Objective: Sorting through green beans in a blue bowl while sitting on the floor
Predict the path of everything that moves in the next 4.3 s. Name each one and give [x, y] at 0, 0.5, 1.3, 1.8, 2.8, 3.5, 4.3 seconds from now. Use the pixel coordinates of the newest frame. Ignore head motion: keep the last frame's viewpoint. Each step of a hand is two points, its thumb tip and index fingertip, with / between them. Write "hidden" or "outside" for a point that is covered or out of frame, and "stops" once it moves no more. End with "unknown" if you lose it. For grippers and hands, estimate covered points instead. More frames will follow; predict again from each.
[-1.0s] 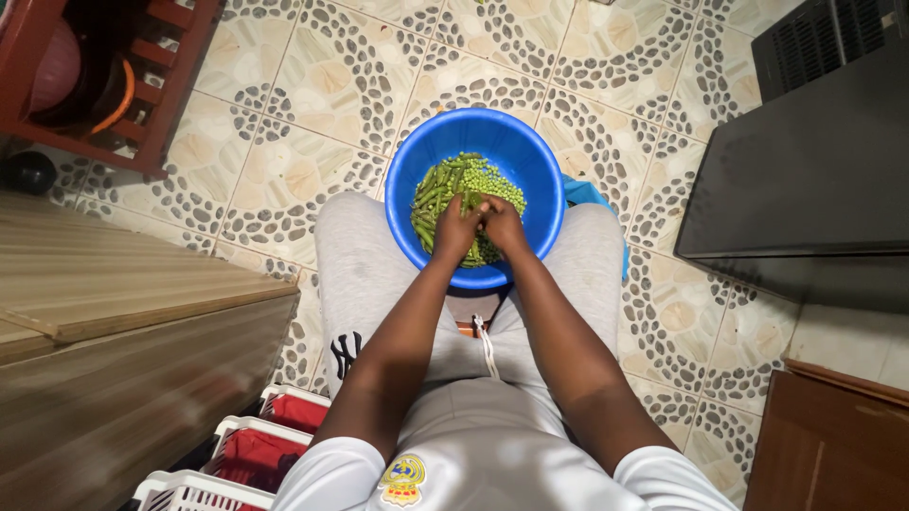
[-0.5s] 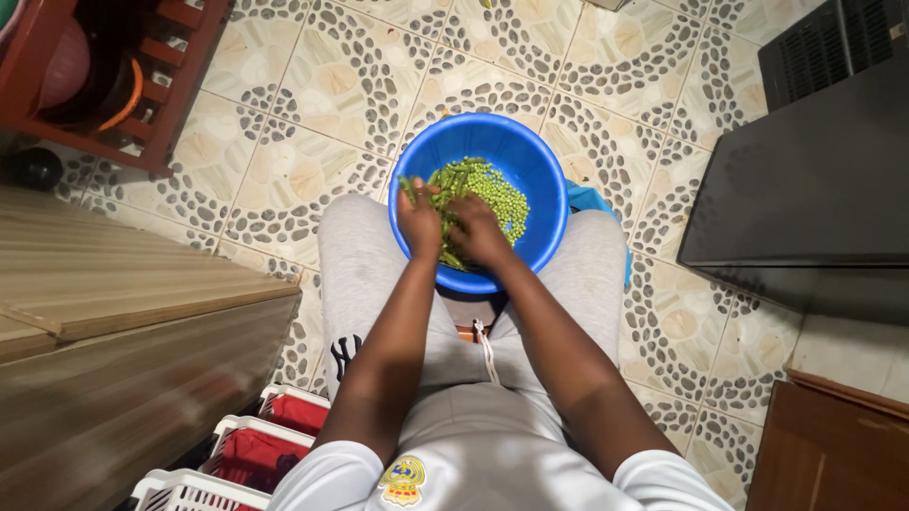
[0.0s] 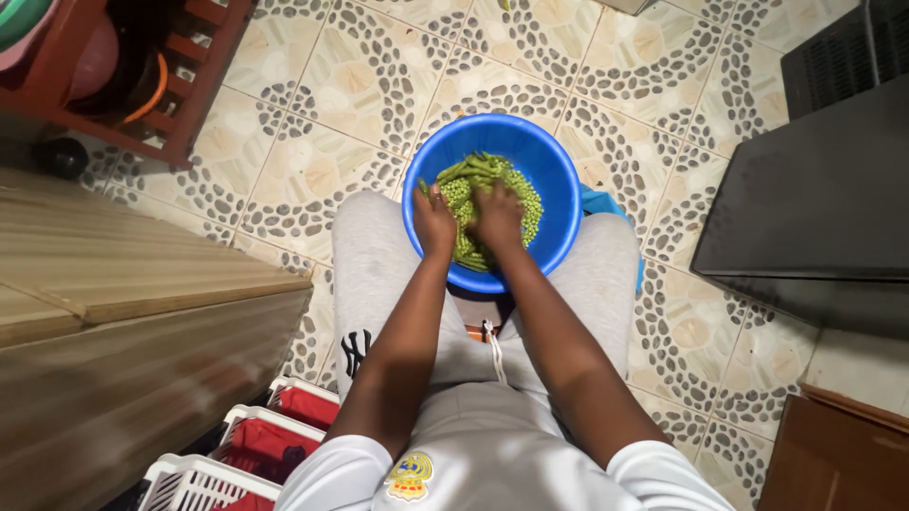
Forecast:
handful of green pods: [425, 190] [466, 208] [480, 209] [487, 213] [476, 204] stops
green pea pod: hidden [525, 213] [502, 206] [510, 207] [500, 203] stops
left hand: [433, 186]/[433, 186] [453, 186]/[467, 192] [500, 209]/[499, 205] [502, 207]/[494, 207] [489, 197]/[485, 198] [493, 199]/[489, 202] [489, 200]/[492, 206]
right hand: [464, 227]/[473, 194] [512, 212]/[523, 187] [506, 201]/[511, 192] [505, 201]/[508, 199] [506, 199]/[507, 192] [503, 200]/[499, 182] [493, 200]/[498, 191]

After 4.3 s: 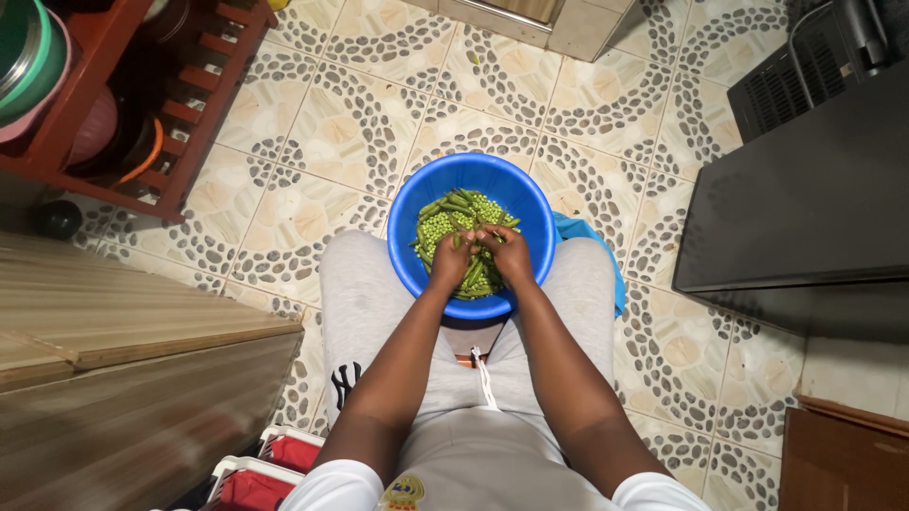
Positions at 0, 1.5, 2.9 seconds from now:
right hand: [476, 232]/[480, 225] [468, 238]/[463, 217] [492, 219]/[477, 209]

